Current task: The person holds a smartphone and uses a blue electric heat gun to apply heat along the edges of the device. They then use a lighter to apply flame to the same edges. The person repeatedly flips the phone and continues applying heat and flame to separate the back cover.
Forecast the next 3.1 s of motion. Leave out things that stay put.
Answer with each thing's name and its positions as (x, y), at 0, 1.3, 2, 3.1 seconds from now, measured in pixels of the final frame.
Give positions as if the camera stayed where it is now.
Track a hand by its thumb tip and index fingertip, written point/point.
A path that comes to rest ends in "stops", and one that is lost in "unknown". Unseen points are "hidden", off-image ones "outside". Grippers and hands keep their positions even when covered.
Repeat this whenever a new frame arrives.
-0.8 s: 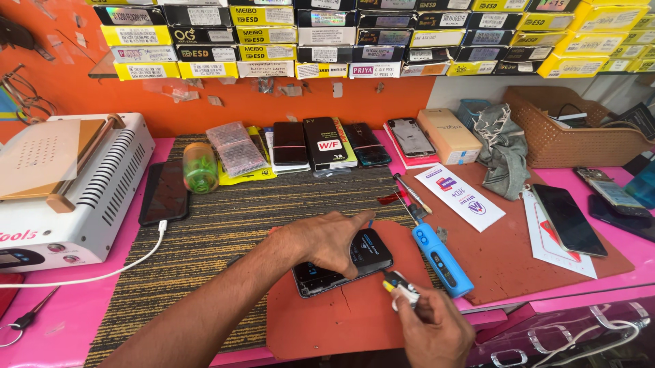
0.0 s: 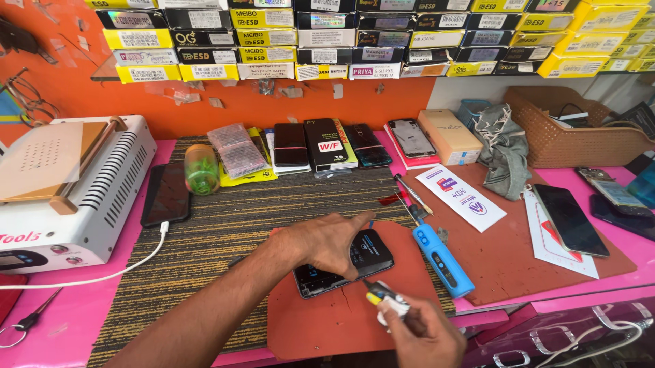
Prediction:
small glue tube with yellow and black label: (389, 302) (471, 255) (468, 256) (464, 257)
left hand: (345, 279)/(365, 213) (349, 279)/(358, 240) (350, 281)/(358, 240) (346, 272)/(358, 247)
right hand: (389, 304)/(399, 293) (470, 259)/(478, 254) (467, 262)/(475, 256) (464, 264)/(472, 258)

